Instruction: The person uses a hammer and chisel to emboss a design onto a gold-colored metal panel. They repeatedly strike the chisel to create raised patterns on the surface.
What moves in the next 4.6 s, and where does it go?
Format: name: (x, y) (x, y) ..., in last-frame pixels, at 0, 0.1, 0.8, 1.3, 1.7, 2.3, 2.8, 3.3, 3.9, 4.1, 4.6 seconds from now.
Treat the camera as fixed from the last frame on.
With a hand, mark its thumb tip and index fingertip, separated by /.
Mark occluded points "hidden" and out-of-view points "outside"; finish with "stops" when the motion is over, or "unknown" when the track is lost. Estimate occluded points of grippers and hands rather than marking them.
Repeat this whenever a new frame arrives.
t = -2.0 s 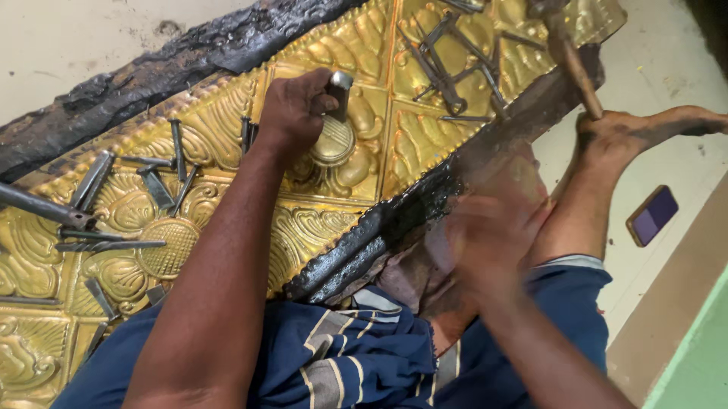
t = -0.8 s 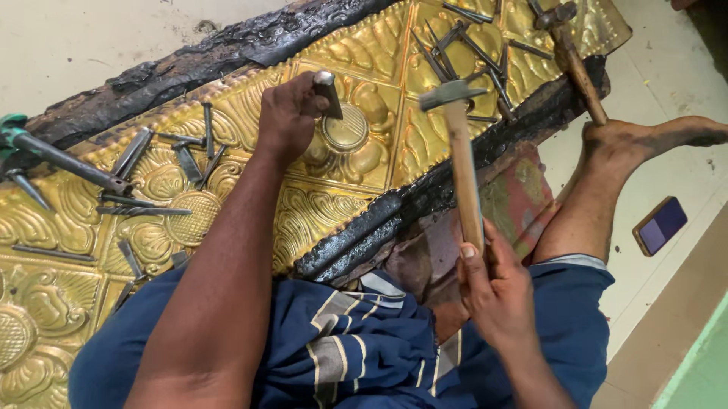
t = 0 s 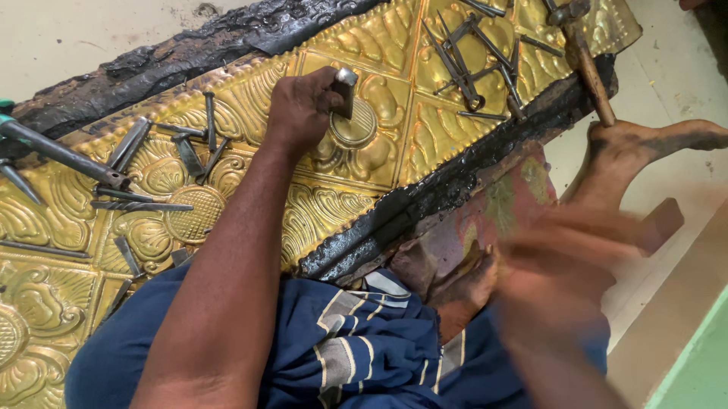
wooden-handled hammer with blue stripe: (603, 241) (408, 150) (531, 123) (420, 148) (562, 107) (431, 161) (583, 128) (420, 173) (620, 126) (652, 270) (504, 148)
flat steel chisel: (344, 92) (343, 90) (346, 98) (338, 98) (343, 94) (345, 94) (348, 103) (347, 107) (352, 109) (355, 105) (360, 109)
left hand: (337, 89)/(344, 82) (339, 85)/(345, 86) (339, 95)/(342, 85) (335, 93)/(339, 92) (336, 96)/(342, 90) (336, 94)/(345, 91) (339, 98)/(347, 95) (344, 102)/(343, 93) (339, 95)/(347, 91) (338, 98)/(347, 95) (350, 103)/(355, 102)
right hand: (537, 226)/(547, 209) (436, 220)/(454, 190) (527, 228)/(544, 189) (441, 215)/(455, 179) (561, 214)/(565, 183) (448, 239)/(459, 201) (553, 235)/(560, 201) (441, 231)/(451, 197) (587, 222)/(601, 192) (460, 206)/(472, 178) (497, 238)/(507, 207)

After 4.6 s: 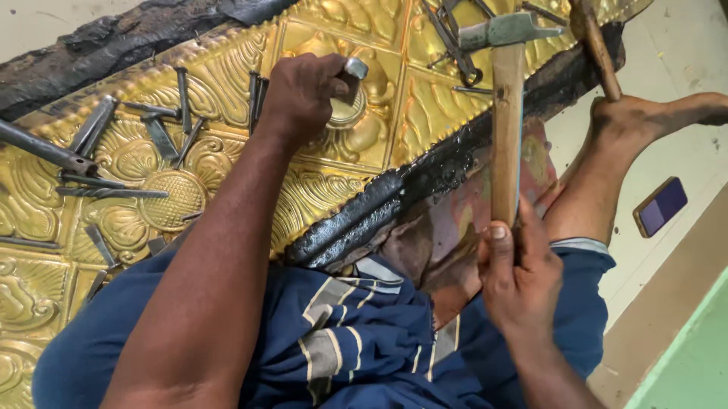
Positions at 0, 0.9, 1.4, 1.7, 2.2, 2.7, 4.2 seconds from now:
wooden-handled hammer with blue stripe: (507, 127) (495, 147) (707, 309) (462, 148) (700, 208) (507, 155) (429, 147)
flat steel chisel: (351, 81) (353, 85) (360, 91) (354, 81) (360, 95) (357, 80) (329, 70)
left hand: (340, 74)/(346, 73) (342, 80)/(347, 79) (345, 82)/(351, 80) (345, 76)/(346, 73) (355, 90)/(353, 89) (346, 82)/(351, 77) (316, 71)/(326, 69)
right hand: (495, 225)/(507, 191) (471, 240)/(486, 205) (532, 214)/(538, 199) (461, 225)/(470, 205) (622, 231)/(643, 199) (490, 235)/(492, 219) (438, 203)/(456, 164)

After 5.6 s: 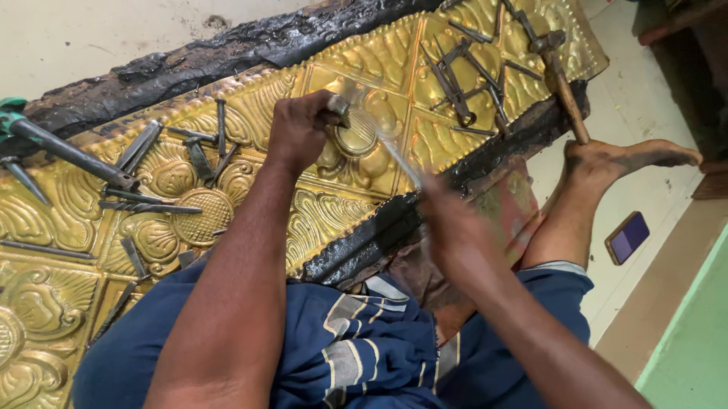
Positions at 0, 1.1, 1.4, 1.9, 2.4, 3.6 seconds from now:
wooden-handled hammer with blue stripe: (392, 153) (513, 127) (658, 113) (525, 114) (433, 147) (428, 162)
flat steel chisel: (340, 111) (343, 102) (346, 107) (348, 103) (352, 109) (366, 116)
left hand: (322, 112)/(338, 104) (336, 100)/(341, 95) (332, 105)/(344, 104) (335, 90)/(346, 104) (337, 101)/(348, 110) (358, 112)/(363, 110)
right hand: (450, 209)/(447, 195) (497, 208)/(517, 171) (529, 209)/(545, 173) (513, 213)/(543, 170) (455, 223)/(460, 195) (443, 225)/(452, 201)

